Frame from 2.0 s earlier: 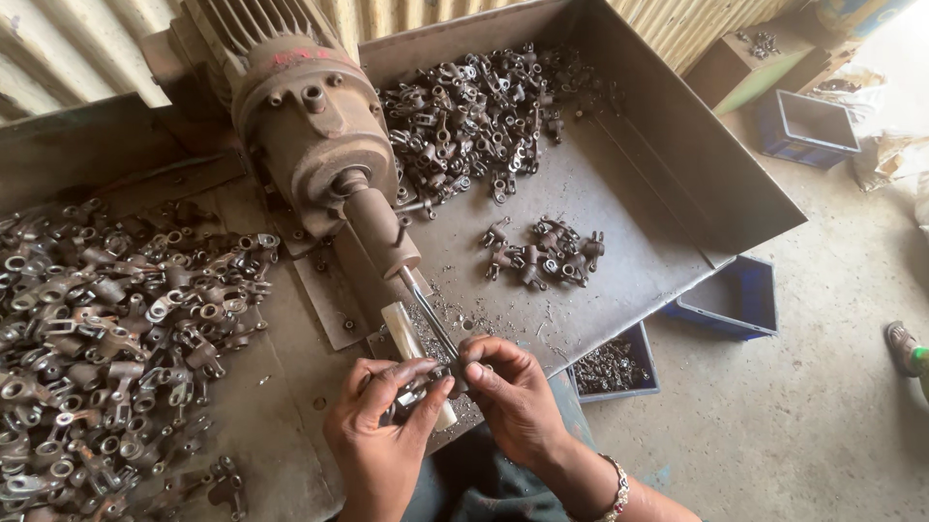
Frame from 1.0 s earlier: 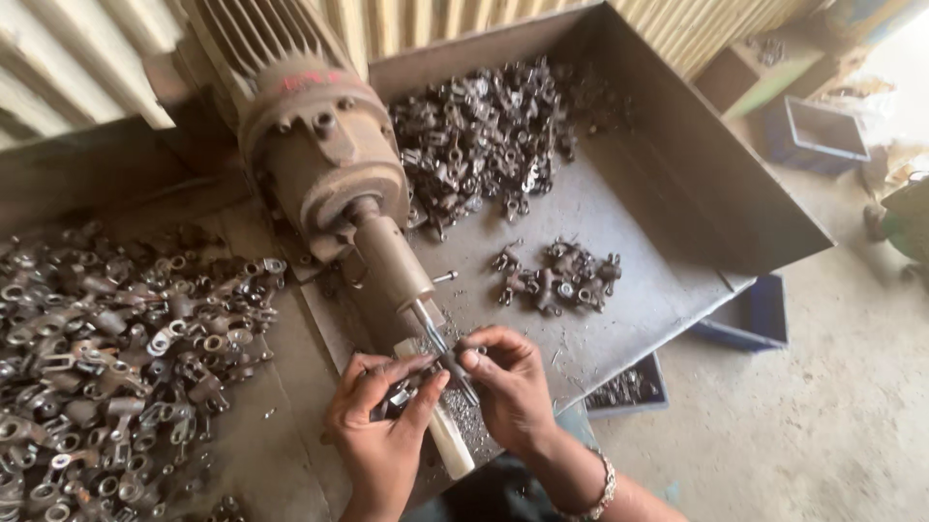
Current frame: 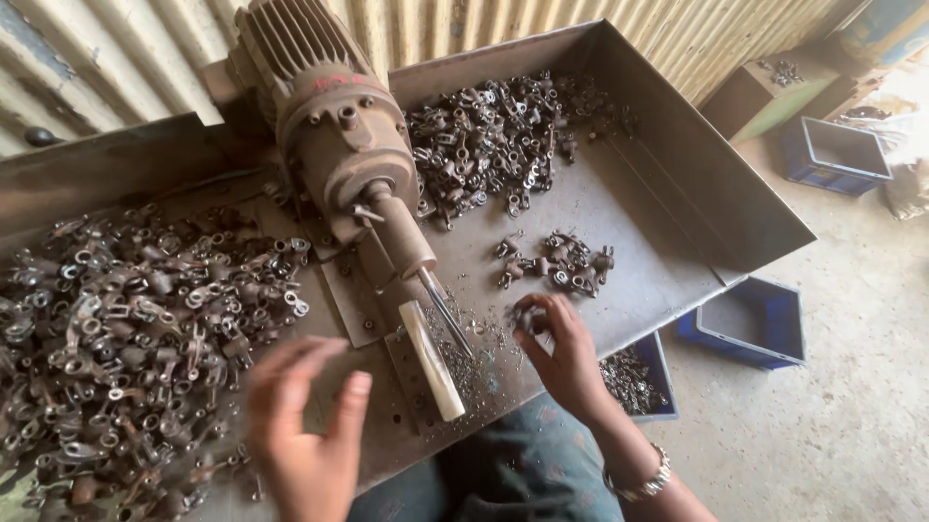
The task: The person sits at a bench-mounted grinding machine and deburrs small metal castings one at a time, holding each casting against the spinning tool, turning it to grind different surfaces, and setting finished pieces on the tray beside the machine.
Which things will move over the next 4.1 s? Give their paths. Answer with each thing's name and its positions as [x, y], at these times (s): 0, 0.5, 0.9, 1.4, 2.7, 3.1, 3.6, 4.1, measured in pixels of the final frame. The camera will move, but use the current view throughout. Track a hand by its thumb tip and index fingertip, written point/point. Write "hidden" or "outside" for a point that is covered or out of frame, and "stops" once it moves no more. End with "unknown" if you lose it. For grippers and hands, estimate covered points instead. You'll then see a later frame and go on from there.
small metal casting: [528, 319] [470, 365] [471, 364] [462, 347] hidden hidden hidden hidden
small metal casting: hidden hidden hidden hidden [476, 372] [451, 327] [362, 417] [389, 404]
small metal casting: hidden hidden hidden hidden [513, 264] [513, 264] [515, 265] [504, 376]
left hand: [362, 376]/[337, 348] [460, 371]/[449, 356] [456, 366]/[444, 354] [448, 358]/[436, 355] [457, 376]/[445, 364] [440, 334]/[429, 325] [330, 384]/[360, 399] [450, 396]/[415, 368]
right hand: [510, 338]/[518, 305] [488, 365]/[481, 353] [488, 355]/[483, 344] [479, 349]/[473, 342] [491, 365]/[492, 357] [465, 320]/[466, 318] [500, 299]/[501, 271] [505, 350]/[499, 350]

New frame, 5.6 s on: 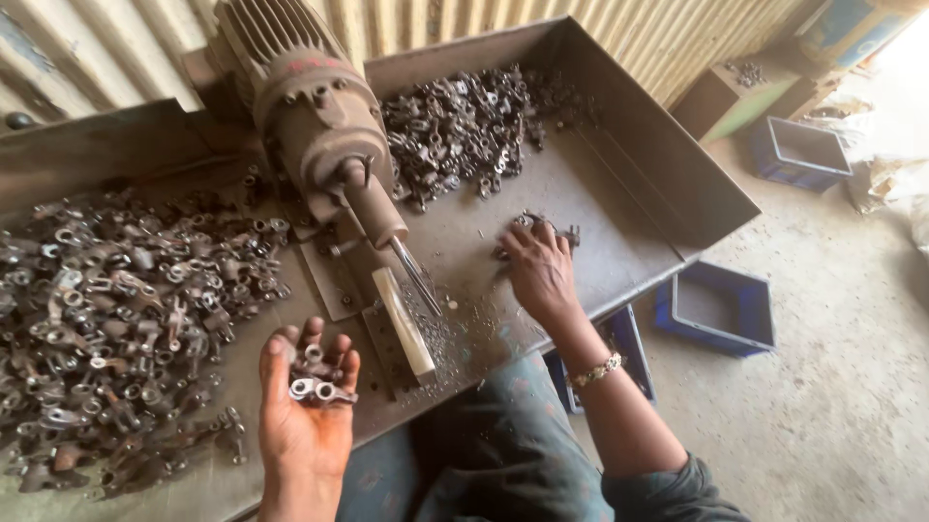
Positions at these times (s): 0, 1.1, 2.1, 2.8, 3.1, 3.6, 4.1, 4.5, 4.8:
small metal casting: [511, 246] [432, 319] hidden hidden hidden hidden hidden hidden hidden
small metal casting: hidden hidden hidden hidden [546, 265] [470, 334] [457, 326] [437, 289] [457, 338]
left hand: [280, 358]/[292, 353] [416, 317]/[401, 303] unknown
right hand: [508, 255]/[501, 230] [447, 307]/[443, 301] [482, 266]/[488, 221] [463, 282]/[461, 266] [541, 273]/[547, 253] [496, 343]/[479, 325] [478, 319]/[473, 312] [456, 281]/[452, 276] [474, 312]/[469, 314]

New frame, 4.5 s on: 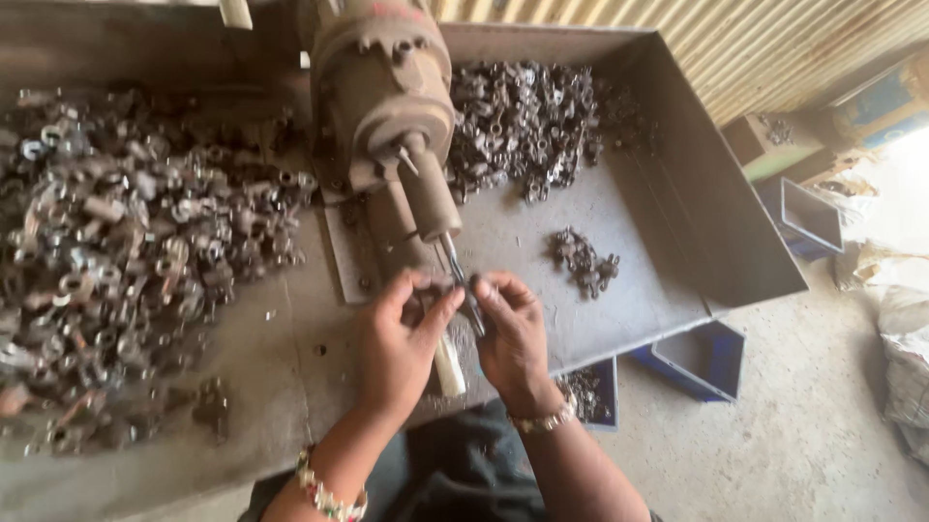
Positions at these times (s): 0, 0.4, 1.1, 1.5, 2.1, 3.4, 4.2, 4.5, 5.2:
small metal casting: [464, 293] [480, 352] [399, 349] hidden hidden hidden hidden hidden hidden
small metal casting: hidden hidden [550, 252] [482, 345] [457, 282] hidden hidden hidden hidden
small metal casting: hidden hidden hidden hidden hidden [580, 241] [455, 296] [464, 339] hidden
left hand: [455, 297]/[445, 291] [482, 340]/[467, 334] [437, 331]/[431, 323] [476, 346]/[458, 328] [451, 290]/[441, 286] [419, 336]/[411, 313] [443, 307]/[437, 301] [453, 340]/[446, 337] [436, 345]/[420, 316]
right hand: [485, 288]/[481, 281] [501, 328]/[494, 328] [542, 262]/[549, 241] [492, 356]/[495, 330] [478, 282]/[472, 280] [556, 244]/[561, 231] [473, 300]/[469, 288] [477, 335]/[474, 329] [505, 341]/[505, 315]

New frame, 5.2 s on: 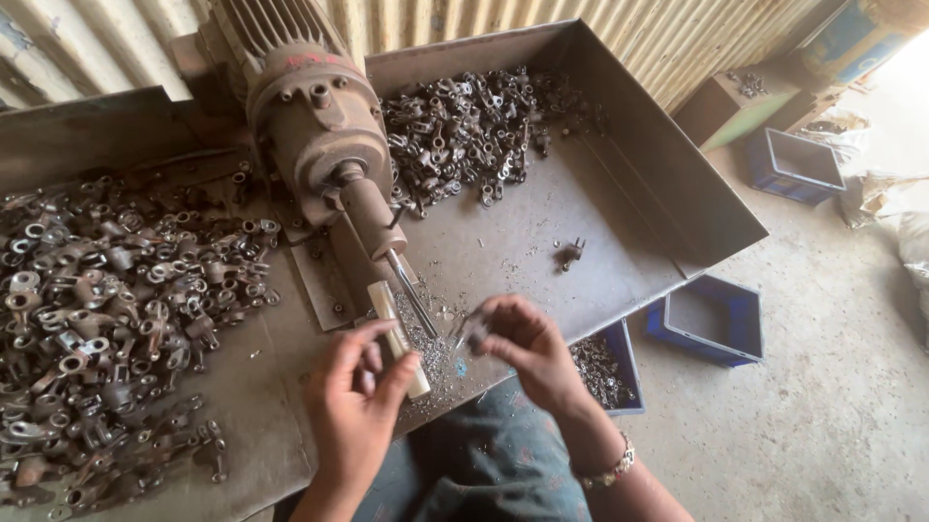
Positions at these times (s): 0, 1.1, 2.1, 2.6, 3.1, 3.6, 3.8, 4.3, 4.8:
small metal casting: [475, 334] [421, 308] hidden hidden hidden hidden hidden hidden hidden
small metal casting: [569, 254] [569, 254] [484, 330] [435, 346] [421, 307] [446, 410] [163, 354] hidden hidden
bunch of metal castings: hidden hidden hidden [440, 145] [440, 145] [440, 145] [440, 145] [440, 150] [465, 233]
left hand: [409, 353]/[390, 329] [413, 321]/[404, 315] [429, 379]/[412, 345] [424, 354]/[412, 346] [408, 312]/[400, 309] [411, 427]/[404, 409] [220, 356]/[208, 339] [207, 335]/[186, 315] [315, 367]/[288, 332]
right hand: [484, 338]/[479, 313] [440, 313]/[442, 307] [473, 334]/[479, 319] [455, 344]/[453, 342] [435, 302]/[435, 305] [456, 406]/[457, 389] [472, 326]/[466, 291] [392, 144]/[404, 106] [445, 226]/[442, 191]

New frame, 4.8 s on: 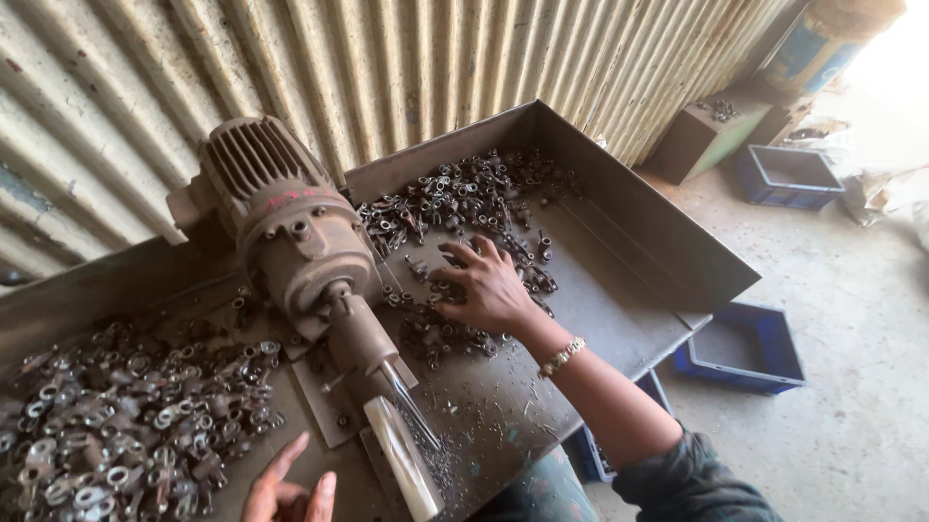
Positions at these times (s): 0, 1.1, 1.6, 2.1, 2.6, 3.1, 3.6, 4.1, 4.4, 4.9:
small metal casting: hidden [522, 280] [490, 431] [482, 404] [474, 391] [472, 407] hidden hidden hidden hidden
left hand: [330, 475]/[300, 441] [442, 484]/[421, 441] [478, 457]/[457, 433] [465, 423]/[449, 421] [460, 404]/[448, 404] [459, 418]/[446, 415] [325, 436]/[287, 409] [407, 448]/[388, 417] [416, 457]/[400, 425] [468, 458]/[444, 431]
right hand: [442, 308]/[435, 274] [529, 269]/[510, 264] [509, 442]/[502, 409] [510, 390]/[503, 379] [498, 369]/[496, 367] [493, 393]/[491, 384] [512, 319]/[499, 306] [503, 375]/[490, 357] [458, 403]/[455, 383] [521, 417]/[510, 399]

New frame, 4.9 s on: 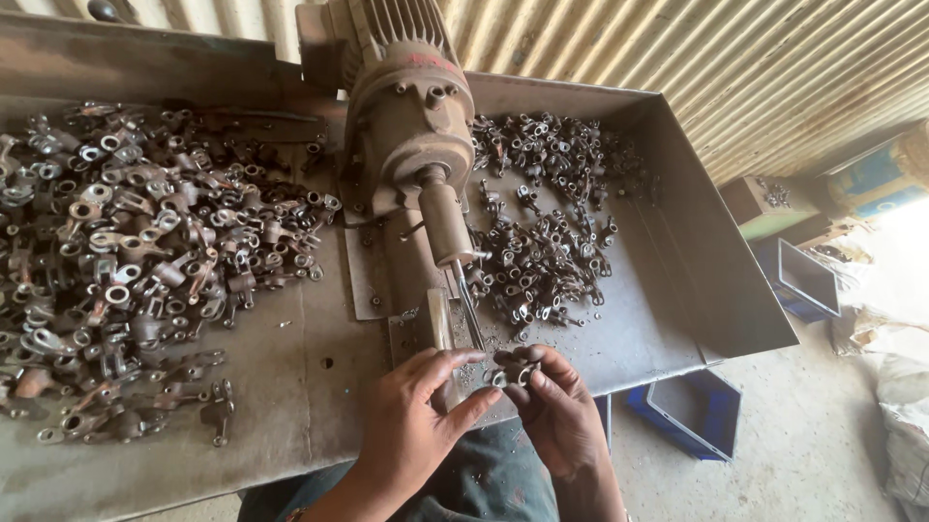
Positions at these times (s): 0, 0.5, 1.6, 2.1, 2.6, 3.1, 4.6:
small metal casting: [512, 371] [480, 375] [373, 321] hidden hidden hidden hidden
small metal casting: hidden hidden hidden hidden [544, 301] [487, 358] [203, 231]
left hand: [488, 388]/[474, 356] [466, 382]/[455, 364] [366, 342]/[343, 320] [441, 384]/[426, 329] [579, 433]/[576, 389] [478, 368]/[461, 340] [300, 277]/[217, 231]
right hand: [533, 376]/[529, 357] [499, 373]/[502, 363] [510, 350]/[512, 337] [476, 307]/[500, 285] [536, 302]/[547, 285] [513, 353]/[509, 349] [521, 322]/[530, 303]

